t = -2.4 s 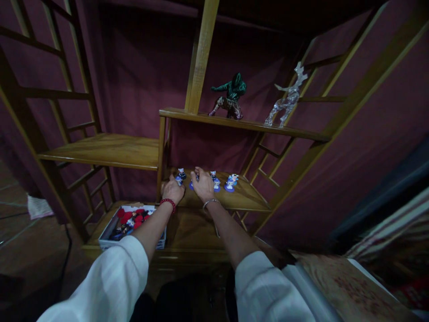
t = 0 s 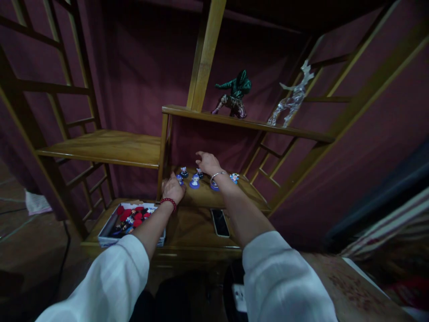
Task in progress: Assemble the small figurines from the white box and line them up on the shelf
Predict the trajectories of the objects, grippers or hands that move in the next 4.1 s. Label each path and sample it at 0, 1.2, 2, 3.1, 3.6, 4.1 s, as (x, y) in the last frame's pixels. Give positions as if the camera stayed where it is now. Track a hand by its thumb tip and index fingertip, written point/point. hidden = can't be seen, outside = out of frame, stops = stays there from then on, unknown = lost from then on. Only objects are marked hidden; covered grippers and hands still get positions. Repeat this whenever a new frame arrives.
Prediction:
right hand: (197, 162)/(196, 155) (214, 188)/(221, 178) (208, 186)/(214, 176) (191, 185)/(200, 176) (190, 185)/(198, 175) unknown

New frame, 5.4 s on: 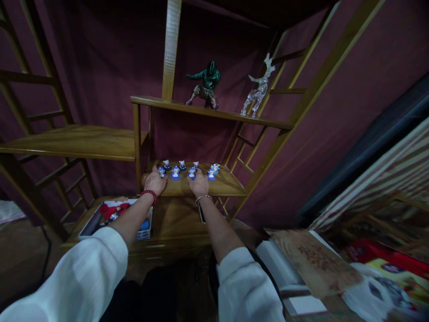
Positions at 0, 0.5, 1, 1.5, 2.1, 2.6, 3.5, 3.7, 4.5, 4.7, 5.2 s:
right hand: (190, 177)/(196, 169) (189, 178)/(195, 169) (208, 177)/(214, 172) (206, 177)/(214, 173) (201, 177)/(208, 170) (201, 177)/(207, 170) (216, 172)/(215, 163) (208, 162)/(206, 156) (198, 168)/(194, 165) stops

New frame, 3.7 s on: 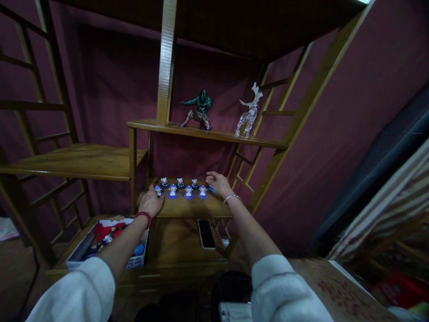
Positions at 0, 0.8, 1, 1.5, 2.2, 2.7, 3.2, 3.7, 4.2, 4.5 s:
right hand: (205, 180)/(204, 174) (195, 186)/(192, 182) (196, 184)/(193, 182) (197, 184)/(193, 182) (195, 183)/(192, 177) (179, 183)/(177, 177) (181, 184)/(178, 181) (181, 184)/(177, 180) (195, 173)/(194, 169) (212, 182)/(210, 178)

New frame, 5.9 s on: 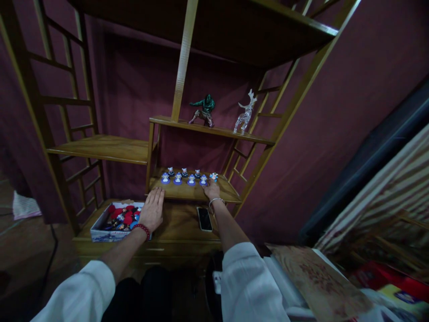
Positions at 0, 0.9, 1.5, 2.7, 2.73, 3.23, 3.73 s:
left hand: (159, 210)/(165, 191) (160, 209)/(166, 190) (160, 210)/(165, 191) (159, 210)/(164, 191) (159, 210)/(164, 191) (157, 216)/(162, 195) (142, 234)/(150, 221)
right hand: (203, 185)/(208, 179) (202, 184)/(206, 181) (193, 185)/(198, 179) (191, 185)/(196, 179) (191, 185)/(196, 180) (189, 198)/(186, 193) (153, 224)/(146, 222)

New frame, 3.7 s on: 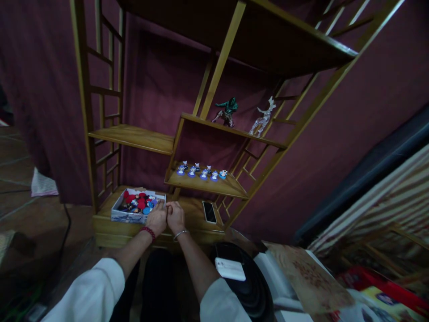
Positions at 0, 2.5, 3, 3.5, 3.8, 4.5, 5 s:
left hand: (162, 217)/(167, 207) (139, 212)/(142, 211) unknown

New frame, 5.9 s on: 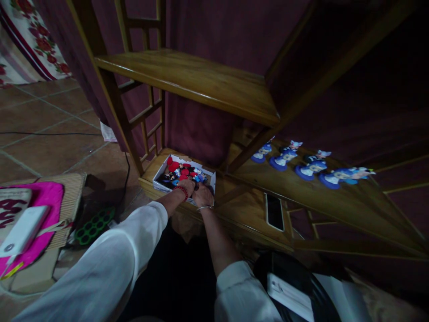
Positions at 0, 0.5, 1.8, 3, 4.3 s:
small white and red figurine piece: hidden hidden (173, 169) (194, 184) (193, 216)
right hand: (194, 187)/(195, 187) (195, 189)/(195, 186) (196, 191)/(192, 191) (199, 189)/(199, 182) (197, 217)/(196, 204)

